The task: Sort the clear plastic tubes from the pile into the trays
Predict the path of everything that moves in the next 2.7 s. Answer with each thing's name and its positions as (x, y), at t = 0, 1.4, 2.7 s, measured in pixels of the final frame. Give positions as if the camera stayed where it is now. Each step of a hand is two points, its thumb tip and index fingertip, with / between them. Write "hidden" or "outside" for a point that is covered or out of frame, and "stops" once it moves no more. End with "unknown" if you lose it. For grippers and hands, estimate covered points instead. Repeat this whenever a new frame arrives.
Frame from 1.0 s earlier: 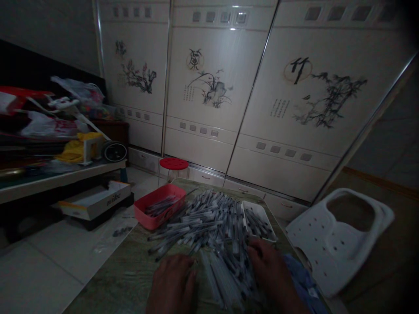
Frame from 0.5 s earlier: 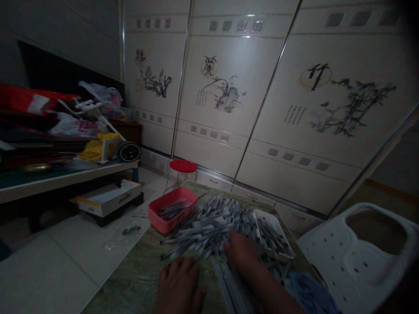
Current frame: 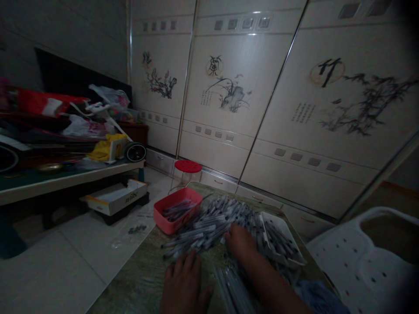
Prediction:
left hand: (206, 290)/(202, 259) (216, 300)/(223, 291) (228, 303)/(236, 292)
right hand: (226, 236)/(229, 234) (276, 286)/(272, 285) (258, 262)/(261, 266)

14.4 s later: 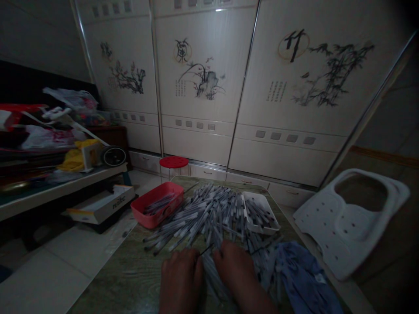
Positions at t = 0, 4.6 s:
left hand: (199, 260)/(203, 264) (216, 261)/(215, 272)
right hand: (221, 252)/(221, 255) (237, 272)/(231, 298)

